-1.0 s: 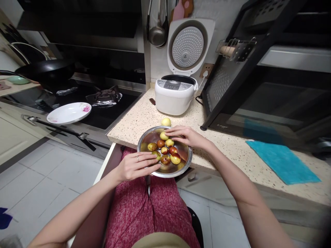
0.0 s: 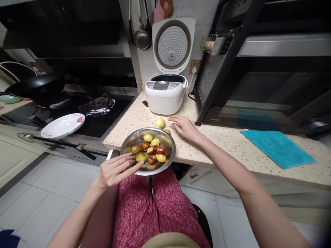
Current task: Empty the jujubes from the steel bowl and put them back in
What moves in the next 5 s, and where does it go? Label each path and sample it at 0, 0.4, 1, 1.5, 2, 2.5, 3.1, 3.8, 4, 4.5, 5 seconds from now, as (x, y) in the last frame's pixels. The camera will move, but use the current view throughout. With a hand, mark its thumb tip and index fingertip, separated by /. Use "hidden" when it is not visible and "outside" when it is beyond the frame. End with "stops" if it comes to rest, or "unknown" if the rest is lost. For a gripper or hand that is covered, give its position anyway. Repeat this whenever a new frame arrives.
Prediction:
steel bowl: (148, 151) (135, 145) (137, 146) (154, 148) (164, 147) stops
small green jujube: (167, 132) (168, 132) (159, 128) (163, 136) (174, 143) stops
large pale yellow jujube: (160, 123) (160, 123) (160, 123) (160, 123) (160, 123) (144, 111) (150, 117) (156, 141) stops
large round yellow-green jujube: hidden hidden hidden (162, 122) (162, 122) (162, 122) (162, 122) (162, 122) (162, 122) (162, 122) (176, 124)
left hand: (135, 164)/(143, 163) (126, 161)/(134, 159) (139, 166)/(144, 159) (157, 174)/(159, 166) (166, 173)/(169, 162) (154, 168)/(158, 154) (154, 168)/(158, 154) (150, 167)/(157, 153) stops
right hand: (173, 124)/(167, 121) (168, 130)/(166, 129) (160, 132)/(154, 127) (167, 136)/(161, 140) (165, 132)/(162, 132) (147, 112)/(142, 112) (150, 122)/(143, 115) (160, 141)/(152, 134) (165, 118)/(157, 117) (168, 118)/(165, 116) (177, 128)/(171, 124)

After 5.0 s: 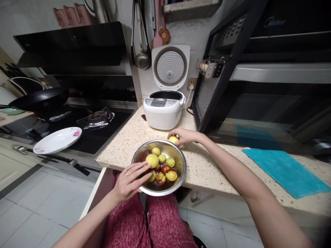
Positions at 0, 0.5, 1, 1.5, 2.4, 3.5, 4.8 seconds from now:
steel bowl: (159, 167) (159, 167) (159, 166) (159, 166) (155, 163) (164, 146) (176, 135)
large round yellow-green jujube: (174, 140) (167, 153) (165, 159) (161, 134) stops
left hand: (142, 192)/(152, 174) (142, 191)/(152, 174) (143, 191)/(152, 175) (142, 193)/(153, 174) (152, 156)/(158, 144) (159, 163)/(157, 139) (160, 155)/(160, 134)
right hand: (174, 145)/(168, 140) (168, 160)/(161, 152) (166, 164)/(158, 154) (171, 141)/(171, 139) (172, 158)/(188, 169) (170, 131)/(186, 133) (173, 119)/(183, 115)

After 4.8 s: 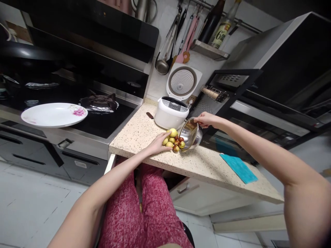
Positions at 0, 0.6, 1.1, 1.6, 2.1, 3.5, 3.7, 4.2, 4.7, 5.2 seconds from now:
steel bowl: (190, 135) (197, 136) (207, 142) (195, 169) (180, 168) (178, 167) stops
red and yellow jujube: hidden hidden hidden hidden (194, 145) (175, 153) (174, 153) (179, 153) stops
left hand: (172, 149)/(172, 132) (172, 149)/(171, 132) (168, 151)/(167, 131) (173, 170)/(179, 151) (177, 193)/(180, 177) (176, 193)/(177, 183) (175, 190)/(177, 182) stops
right hand: (189, 122)/(200, 121) (196, 124)/(209, 125) (216, 133)/(229, 142) (212, 156)/(219, 169) (193, 154)/(197, 164) (172, 158)/(168, 154) (171, 158)/(166, 154) (180, 148)/(177, 144) (183, 143)/(181, 144) (184, 149)/(183, 149)

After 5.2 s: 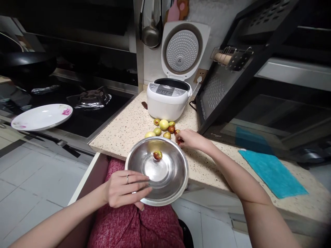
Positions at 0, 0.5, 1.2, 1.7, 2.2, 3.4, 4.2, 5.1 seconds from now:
small red and yellow jujube: (179, 139) (169, 157) (166, 166) stops
dark red jujube with yellow tip: (176, 133) (176, 133) (176, 133) (177, 133) (179, 133) (158, 172) stops
red-brown jujube: (171, 129) (171, 129) (171, 129) (171, 129) (171, 129) (171, 129) (176, 133) (154, 160)
right hand: (180, 146)/(178, 145) (171, 161)/(166, 160) (175, 150)/(171, 152) (180, 135)/(177, 133) (181, 138)/(178, 135) (161, 170)/(158, 168) (178, 131)/(173, 130) (155, 165)/(149, 158)

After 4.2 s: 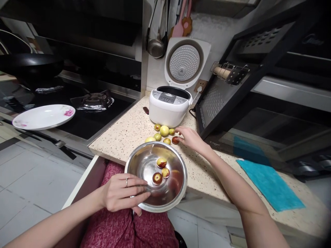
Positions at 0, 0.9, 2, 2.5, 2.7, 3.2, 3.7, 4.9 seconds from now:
small green jujube: (172, 131) (172, 131) (172, 131) (172, 131) (172, 131) (172, 131) (171, 131) (167, 136)
red-brown jujube: (175, 140) (153, 165) stops
speckled yellow jujube: (167, 141) (167, 141) (166, 141) (166, 137) (153, 161) (148, 177) (164, 177) (164, 177)
right hand: (178, 138)/(173, 136) (155, 171)/(149, 164) (168, 144)/(162, 141) (164, 144)/(162, 136) (154, 168)/(149, 159) (149, 183)/(145, 179) (173, 133)/(170, 131) (166, 142)/(163, 134)

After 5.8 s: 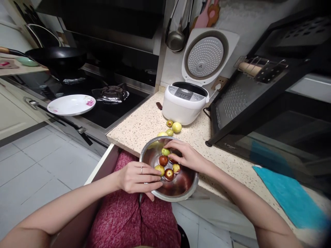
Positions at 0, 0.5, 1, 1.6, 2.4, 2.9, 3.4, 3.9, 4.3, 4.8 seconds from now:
steel bowl: (169, 169) (186, 168) (186, 166) (184, 170) stops
oval yellow-green jujube: hidden hidden hidden (163, 135) (166, 135) (173, 147) (169, 165) stops
small green jujube: (165, 151) (179, 153) stops
left hand: (158, 197)/(162, 187) (171, 180)/(183, 176) (164, 142)/(170, 134) (169, 140)/(173, 131) (167, 139)/(169, 134) (173, 153)/(178, 145) (172, 165)/(175, 166) (168, 136)/(175, 131) (167, 141)/(174, 138) (164, 139)/(171, 137)
right hand: (169, 155)/(164, 150) (191, 150)/(187, 147) (192, 147)/(189, 148) (190, 152)/(187, 153) (189, 152)/(187, 154) (189, 152)/(186, 153) (188, 153)/(185, 154) (192, 154)/(186, 155) (195, 155)/(188, 158) (192, 154)/(188, 156)

